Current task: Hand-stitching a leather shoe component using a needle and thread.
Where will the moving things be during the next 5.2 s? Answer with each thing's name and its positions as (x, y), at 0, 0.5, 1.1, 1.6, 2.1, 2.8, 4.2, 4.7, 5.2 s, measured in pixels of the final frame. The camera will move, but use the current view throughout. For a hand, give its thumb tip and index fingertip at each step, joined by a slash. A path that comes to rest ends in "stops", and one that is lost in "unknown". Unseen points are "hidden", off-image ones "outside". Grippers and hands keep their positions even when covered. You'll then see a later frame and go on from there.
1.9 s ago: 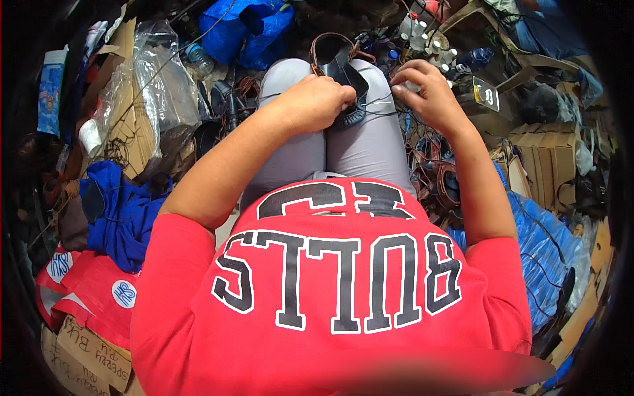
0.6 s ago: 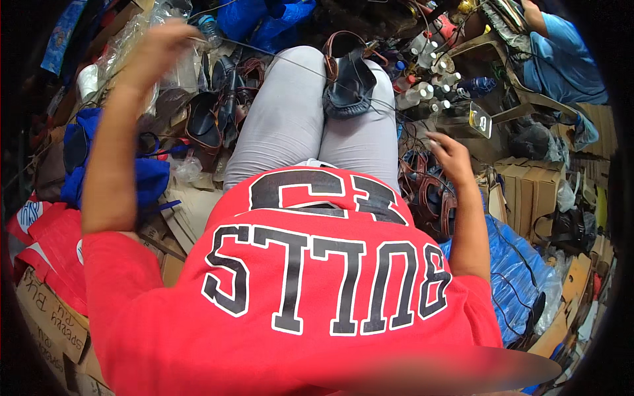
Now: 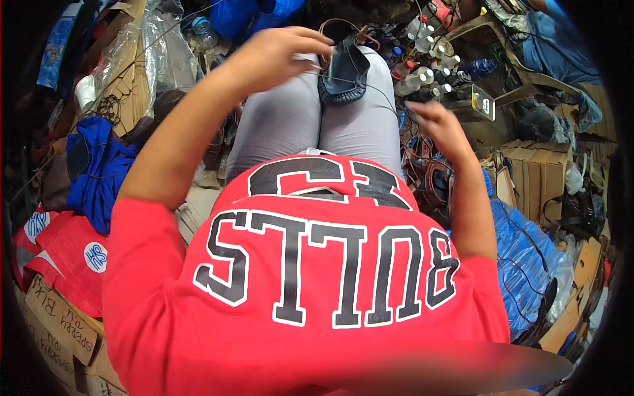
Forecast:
black thread with needle: (371, 89) (373, 88) (368, 91) (364, 95) (378, 90) (377, 90) (370, 95) (380, 99) (373, 95)
left hand: (306, 62)/(326, 46) (357, 85)/(357, 79) (348, 87)/(362, 86) (345, 89)/(360, 86) (314, 91)/(314, 76) outside/(252, 15) (345, 78)/(353, 65) (366, 86)/(360, 75) (357, 82)/(365, 80)
right hand: (422, 125)/(414, 112) (383, 92)/(379, 84) (378, 100)/(373, 91) (382, 96)/(369, 93) (424, 98)/(414, 95) (438, 159)/(445, 170) (368, 83)/(381, 82) (391, 114)/(408, 123) (388, 100)/(381, 92)

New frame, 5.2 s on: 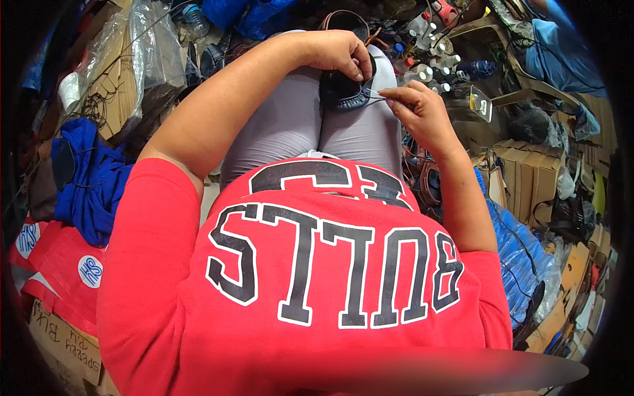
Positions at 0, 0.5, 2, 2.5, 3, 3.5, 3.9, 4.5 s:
black thread with needle: (374, 96) (372, 93) (379, 92) (380, 93) (372, 88) (361, 88) stops
left hand: (358, 82)/(366, 79) (356, 81)/(367, 78) (354, 81)/(370, 77) (353, 83)/(369, 75) (351, 81)/(366, 73) (323, 78)/(331, 74) (320, 89)/(338, 84) (331, 84)/(343, 82)
right hand: (391, 103)/(384, 94) (385, 99)/(378, 89) (394, 100)/(383, 90) (395, 102)/(382, 91) (380, 99)/(373, 88) (381, 111)/(372, 96) (380, 112)/(370, 96) (397, 108)/(375, 91)

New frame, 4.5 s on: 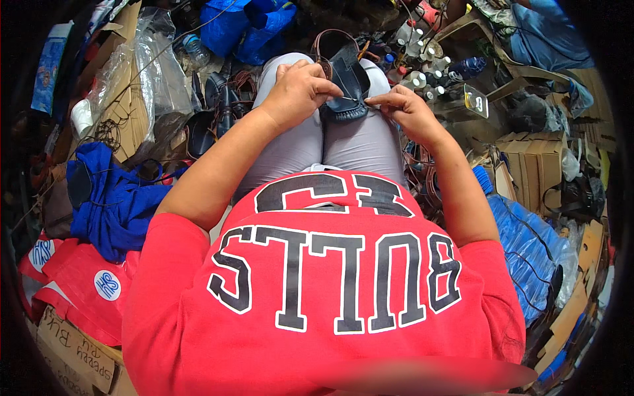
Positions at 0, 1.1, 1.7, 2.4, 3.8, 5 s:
black thread with needle: (359, 100) (359, 100) (362, 102) (383, 103) (304, 84) (370, 96)
left hand: (328, 99)/(339, 96) (333, 103)/(343, 97) (348, 102)/(346, 95) (345, 96)/(346, 94) (200, 87)/(201, 78) (355, 94)/(355, 88)
right hand: (392, 115)/(369, 101) (379, 113)/(367, 101) (365, 102)/(364, 100) (403, 87)/(403, 87) (425, 120)/(420, 112) (376, 98)/(371, 93)

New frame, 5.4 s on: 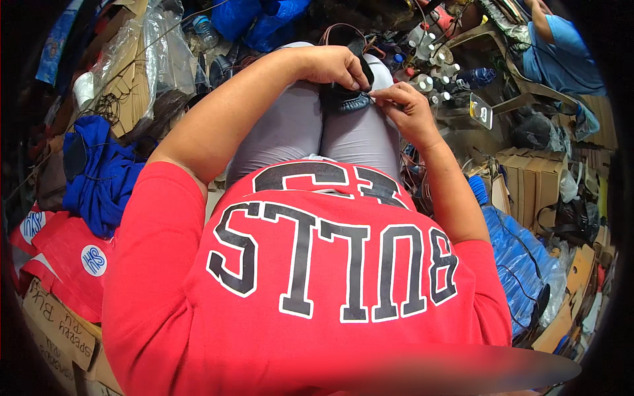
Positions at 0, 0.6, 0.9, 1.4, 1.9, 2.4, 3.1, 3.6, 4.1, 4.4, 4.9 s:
black leather shoe upper with brown strap: (346, 70) (345, 71) (346, 71) (346, 71) (346, 71) (346, 70) (343, 70) (321, 58) (350, 64) stops
black thread with needle: (369, 94) (361, 94) (375, 97) (348, 86) (302, 64) (297, 73) (297, 73) (297, 73) (297, 73) (297, 73) (376, 100)
left hand: (355, 92)/(366, 90) (356, 88)/(365, 76) (310, 106)/(307, 90) (254, 6)/(252, 34) (228, 19)/(233, 35) (345, 117)/(341, 102) (331, 46)/(307, 43) (286, 38)/(277, 40) (322, 43)/(311, 31) (352, 60)/(358, 54) (373, 92)/(367, 79)
right hand: (381, 105)/(374, 95) (374, 99)/(367, 93) (442, 105)/(431, 107) (433, 129)/(436, 134) (467, 137)/(467, 132) (357, 82)/(359, 57) (357, 87)/(370, 61) (348, 89)/(357, 81) (361, 92)/(375, 94) (363, 84)/(382, 80) (383, 114)/(398, 121)

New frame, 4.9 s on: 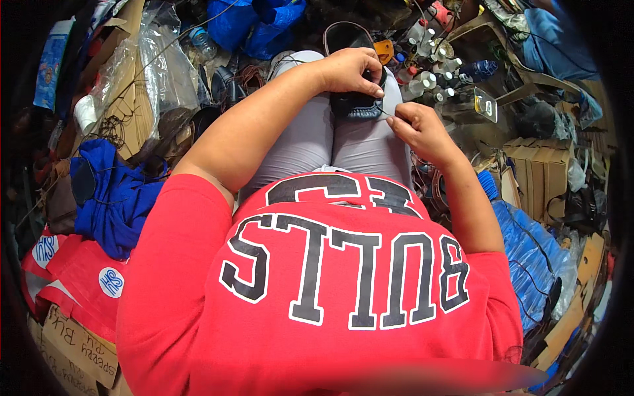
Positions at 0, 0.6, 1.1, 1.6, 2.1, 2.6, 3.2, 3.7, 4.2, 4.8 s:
black thread with needle: (383, 112) (369, 96) (365, 92) (364, 93) (365, 91) (362, 91) (365, 90) (372, 93) (371, 94) (337, 88)
left hand: (378, 97)/(371, 85) (368, 91)/(375, 89) (363, 90)/(376, 90) (362, 90)/(375, 90) (363, 90)/(377, 91) (365, 91)/(376, 91) (361, 95)/(375, 90) (369, 95)/(380, 92) (363, 97)/(378, 92) (286, 73)/(282, 68)
right hand: (390, 120)/(405, 126) (402, 113)/(393, 102) (399, 111)/(390, 100) (396, 108)/(387, 99) (394, 109)/(386, 101) (390, 104)/(381, 95) (390, 104)/(383, 97) (393, 107)/(386, 100) (396, 108)/(384, 100) (386, 117)/(374, 103)

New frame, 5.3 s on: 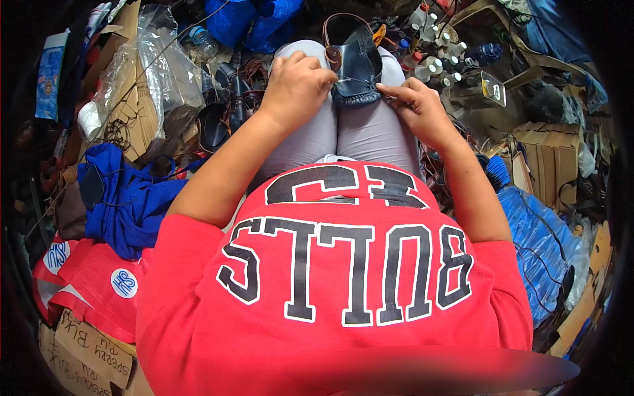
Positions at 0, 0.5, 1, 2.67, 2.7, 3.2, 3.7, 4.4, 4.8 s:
black thread with needle: (360, 82) (371, 85) (373, 84) (387, 84) (389, 85) (398, 83) (381, 90) (382, 92) (325, 74)
left hand: (325, 81)/(340, 75) (346, 82)/(356, 80) (350, 81)/(360, 80) (345, 86)/(347, 84) (348, 86)/(349, 83) (361, 86)/(364, 84) (335, 86)/(339, 86) (295, 77)/(313, 89) (94, 118)/(91, 113)
right hand: (404, 105)/(381, 90) (407, 92)/(382, 84) (408, 95)/(381, 84) (394, 90)/(396, 87) (395, 91)/(397, 87) (420, 73)/(421, 69) (399, 89)/(395, 89) (448, 61)/(436, 72) (509, 140)/(507, 134)

